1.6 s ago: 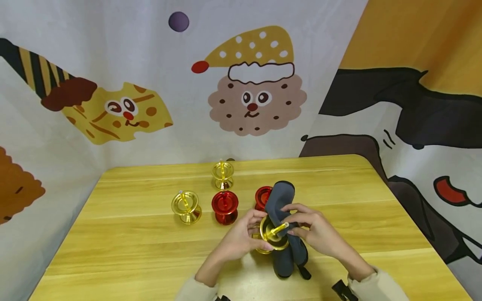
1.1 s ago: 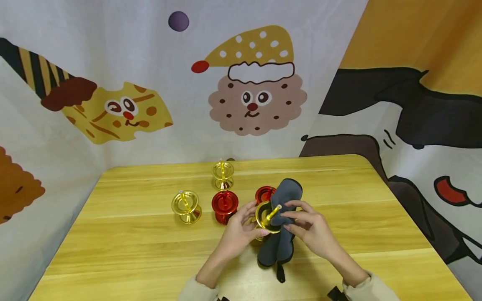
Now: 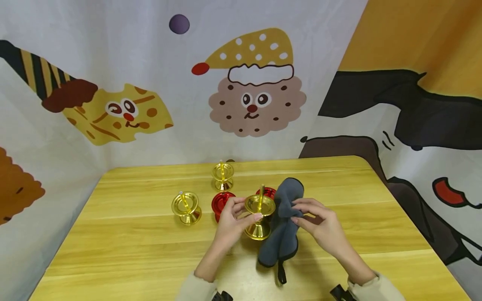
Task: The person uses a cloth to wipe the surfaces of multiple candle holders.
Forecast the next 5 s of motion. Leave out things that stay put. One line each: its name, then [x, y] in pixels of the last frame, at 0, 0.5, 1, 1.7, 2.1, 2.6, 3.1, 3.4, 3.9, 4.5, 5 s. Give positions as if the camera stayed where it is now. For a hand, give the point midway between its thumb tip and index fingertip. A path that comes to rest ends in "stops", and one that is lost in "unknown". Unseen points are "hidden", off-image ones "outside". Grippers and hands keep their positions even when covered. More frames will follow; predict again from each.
gold candle holder: [259, 216] [266, 214] [268, 213] [266, 218] [269, 218] [265, 218] [268, 222] stops
dark gray cloth: [284, 224] [283, 227] [284, 227] [284, 235] [285, 235] [283, 235] [283, 239] stops
left hand: [256, 208] [262, 207] [269, 223] [265, 222] [267, 224] [268, 225] [268, 228] [269, 229] [268, 227] [264, 225] [267, 228]
right hand: [294, 217] [286, 222] [288, 219] [284, 222] [286, 223] [279, 225] [285, 226] [279, 229] [282, 228] [282, 228] [279, 230]

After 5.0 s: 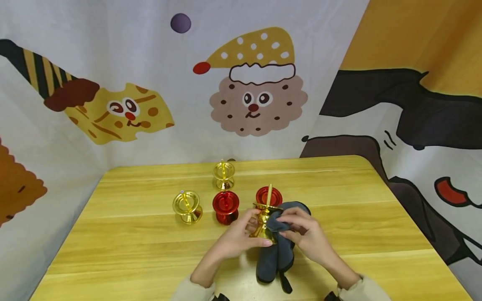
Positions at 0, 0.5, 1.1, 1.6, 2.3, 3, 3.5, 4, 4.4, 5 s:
gold candle holder: [266, 222] [266, 221] [265, 224] [262, 229] [244, 234] [226, 249] stops
dark gray cloth: [281, 240] [281, 240] [282, 241] [283, 243] [298, 230] [309, 224] [309, 224] [307, 225] stops
left hand: [268, 227] [265, 224] [259, 221] [260, 216] [241, 225] [221, 244] [221, 248] [214, 210] [225, 204] [226, 205]
right hand: [280, 229] [284, 226] [283, 228] [281, 235] [305, 221] [319, 213] [319, 213] [317, 214] [316, 216] [314, 217]

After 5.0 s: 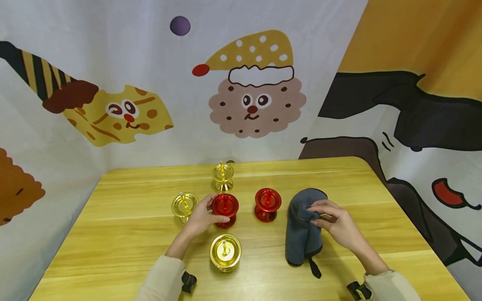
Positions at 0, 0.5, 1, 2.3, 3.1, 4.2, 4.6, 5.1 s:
dark gray cloth: [304, 227] [304, 226] [308, 225] [290, 230] [285, 234] [283, 236] [282, 239] [285, 242]
red candle holder: [224, 210] [220, 204] [217, 197] [269, 215] [265, 217] [264, 221] [265, 224] [265, 226]
left hand: [225, 206] [220, 200] [218, 193] [274, 212] [273, 218] [274, 221] [277, 223] [279, 225]
right hand: [313, 218] [312, 217] [316, 211] [291, 205] [282, 218] [280, 223] [279, 224] [285, 228]

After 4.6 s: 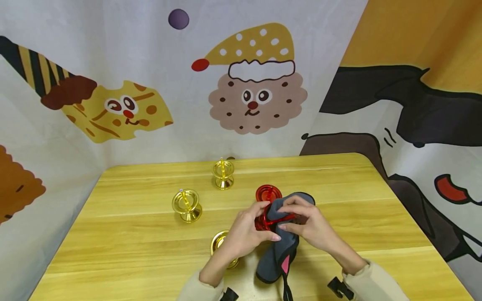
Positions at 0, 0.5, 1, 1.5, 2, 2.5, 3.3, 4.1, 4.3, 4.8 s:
dark gray cloth: [282, 236] [285, 239] [293, 226] [287, 231] [286, 231] [291, 223] [282, 222] [284, 231] [282, 232] [288, 219]
left hand: [278, 220] [280, 223] [276, 222] [277, 220] [277, 222] [274, 221] [271, 213] [275, 216] [275, 213] [272, 209]
right hand: [280, 221] [285, 225] [301, 211] [283, 226] [282, 230] [299, 222] [284, 223] [287, 228] [287, 226] [291, 215]

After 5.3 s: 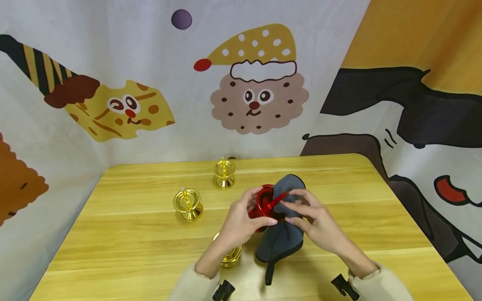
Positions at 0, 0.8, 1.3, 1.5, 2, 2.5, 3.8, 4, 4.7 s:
dark gray cloth: [285, 221] [273, 223] [281, 216] [283, 217] [277, 223] [285, 218] stops
red candle holder: [266, 208] [257, 197] [262, 206] [264, 209] [261, 204] [256, 202] [273, 204] stops
left hand: [272, 204] [265, 197] [266, 199] [269, 201] [267, 202] [255, 189] [271, 209] stops
right hand: [286, 213] [279, 210] [287, 209] [288, 211] [278, 218] [296, 205] [294, 206] stops

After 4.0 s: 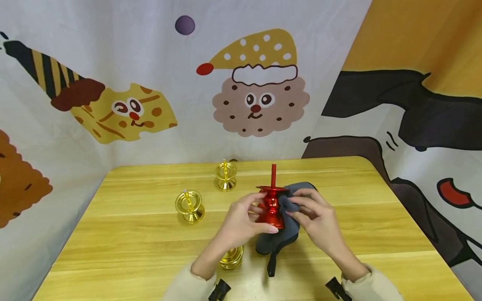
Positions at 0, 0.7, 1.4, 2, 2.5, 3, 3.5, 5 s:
dark gray cloth: [287, 220] [288, 220] [287, 220] [289, 219] [288, 219] [299, 213] [315, 210] [306, 217]
red candle holder: [272, 207] [272, 207] [271, 206] [270, 210] [267, 210] [243, 195] [229, 201] [228, 205]
left hand: [275, 212] [272, 211] [270, 210] [265, 208] [267, 198] [241, 186] [228, 196] [216, 175]
right hand: [290, 208] [292, 207] [291, 208] [291, 209] [287, 214] [314, 202] [336, 198] [323, 213]

